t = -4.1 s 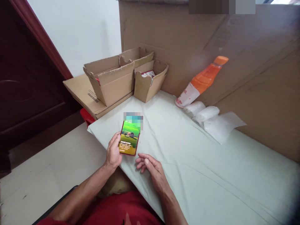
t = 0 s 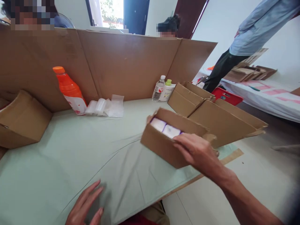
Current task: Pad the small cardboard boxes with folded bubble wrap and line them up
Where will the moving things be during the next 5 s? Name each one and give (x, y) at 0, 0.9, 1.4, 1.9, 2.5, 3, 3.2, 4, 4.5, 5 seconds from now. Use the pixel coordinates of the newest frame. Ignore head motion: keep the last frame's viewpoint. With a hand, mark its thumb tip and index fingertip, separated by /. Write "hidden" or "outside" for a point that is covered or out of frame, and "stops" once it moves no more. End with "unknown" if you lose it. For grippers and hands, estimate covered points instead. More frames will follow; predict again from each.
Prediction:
cardboard box of purple-edged tissue packs: (174, 139) (93, 139) (83, 138) (85, 135) (81, 130) (79, 127) (77, 126) (81, 125) stops
short bubble wrap sheet: (116, 106) (116, 106) (116, 104) (123, 122) (124, 126) (124, 126) (124, 126) (120, 143) (108, 170) (102, 169)
right hand: (173, 143)/(170, 142) (125, 139)/(118, 138) (120, 118)/(117, 113) (134, 129)/(132, 131) (112, 142)/(110, 129) (121, 119)/(118, 116) (125, 115)/(121, 114) (134, 153)/(129, 155) (126, 153)/(124, 151) (129, 152)/(124, 141)

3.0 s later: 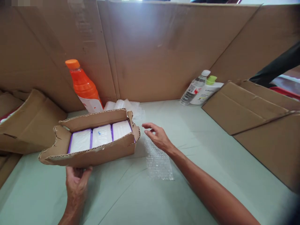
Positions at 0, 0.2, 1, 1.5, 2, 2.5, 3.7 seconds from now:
cardboard box of purple-edged tissue packs: (94, 141) (92, 140) (97, 148) stops
short bubble wrap sheet: (158, 159) (158, 159) (156, 188) outside outside (88, 133) (77, 149)
left hand: (92, 164)/(80, 159) (92, 164)/(80, 159) outside/(114, 198) (117, 222)/(104, 191) outside (59, 132)/(74, 130) unknown
right hand: (146, 131)/(141, 127) (151, 127)/(146, 125) (168, 193)/(159, 192) (155, 189)/(151, 181) (162, 191)/(153, 170) (126, 120)/(119, 122) (115, 126)/(114, 134)

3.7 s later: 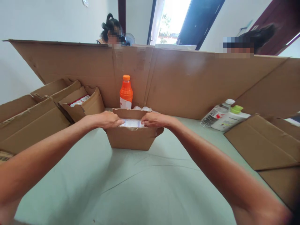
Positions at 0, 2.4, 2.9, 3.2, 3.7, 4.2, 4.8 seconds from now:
cardboard box holding a white carton: (262, 142) (262, 142) (262, 142) (262, 142) (270, 145) (214, 156) (149, 169)
right hand: (147, 121)/(144, 127) (105, 224)/outside unknown

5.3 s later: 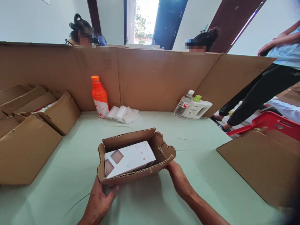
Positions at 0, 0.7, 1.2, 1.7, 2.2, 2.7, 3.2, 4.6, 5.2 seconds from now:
cardboard box holding a white carton: (133, 159) (117, 140) (116, 141) (121, 140) (111, 137) (114, 138) (110, 138) (100, 118) (100, 118)
long bubble wrap strip: (121, 114) (121, 114) (121, 114) (121, 114) (121, 114) (122, 112) (156, 129) (149, 131) (147, 122)
left hand: (116, 182)/(109, 166) (106, 156)/(100, 151) (106, 157)/(102, 153) (106, 158)/(103, 152) (98, 155)/(95, 149) (99, 155)/(95, 148) (99, 154)/(94, 148) (92, 146)/(84, 140) (135, 166)/(136, 154)
right hand: (167, 158)/(158, 163) (151, 143)/(141, 142) unknown

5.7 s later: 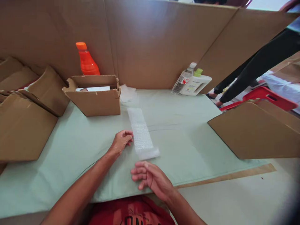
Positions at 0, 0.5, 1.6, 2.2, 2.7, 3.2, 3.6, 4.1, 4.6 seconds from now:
cardboard box holding a white carton: (95, 96) (95, 96) (95, 96) (95, 96) (95, 96) (95, 96) (95, 96) (95, 96) (100, 103)
long bubble wrap strip: (142, 133) (141, 134) (141, 145) (139, 153) (139, 161) (138, 162) (136, 157) (141, 158) (156, 141)
left hand: (132, 136)/(131, 133) (134, 164)/(138, 148) (133, 168)/(138, 157) (129, 170)/(133, 159) (129, 172)/(133, 160) (127, 171)/(133, 157) (127, 165)/(119, 148) (110, 138)/(107, 123) (90, 106)/(96, 107)
right hand: (145, 163)/(139, 166) (153, 158)/(152, 143) (147, 167)/(141, 164) (147, 173)/(143, 165) (148, 174)/(144, 167) (145, 174)/(142, 165) (142, 167)/(139, 161) (144, 163)/(142, 160) (158, 145)/(157, 142)

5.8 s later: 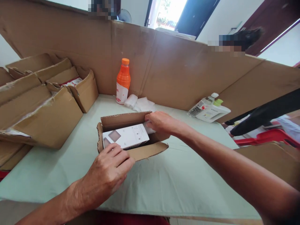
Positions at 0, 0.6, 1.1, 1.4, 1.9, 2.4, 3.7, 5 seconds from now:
cardboard box holding a white carton: (129, 137) (128, 138) (129, 138) (140, 131) (126, 138) (114, 125) (97, 88) (111, 99)
long bubble wrap strip: (150, 128) (150, 136) (151, 136) (151, 136) (151, 136) (151, 136) hidden hidden
left hand: (124, 163)/(134, 164) (124, 162)/(135, 163) (100, 165)/(92, 149) (123, 159)/(114, 143) (114, 183)/(102, 166) (96, 124)/(94, 122) (95, 122)/(95, 116) (164, 214)/(173, 196)
right hand: (151, 124)/(149, 126) (150, 132)/(148, 136) (165, 151)/(163, 139) (156, 143)/(155, 140) (145, 138)/(143, 134) (127, 182)/(122, 171) (102, 110)/(109, 105) (277, 170)/(299, 163)

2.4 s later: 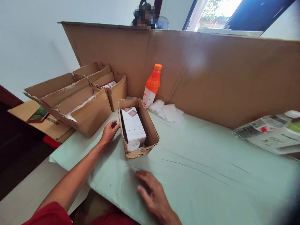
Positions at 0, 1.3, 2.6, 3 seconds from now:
cardboard box holding a white carton: (136, 128) (127, 91) (138, 103) (138, 103)
left hand: (120, 123)/(118, 121) (119, 121)/(120, 116) outside (170, 217)/(175, 206)
right hand: (139, 188)/(136, 176) (127, 112)/(133, 107) outside outside

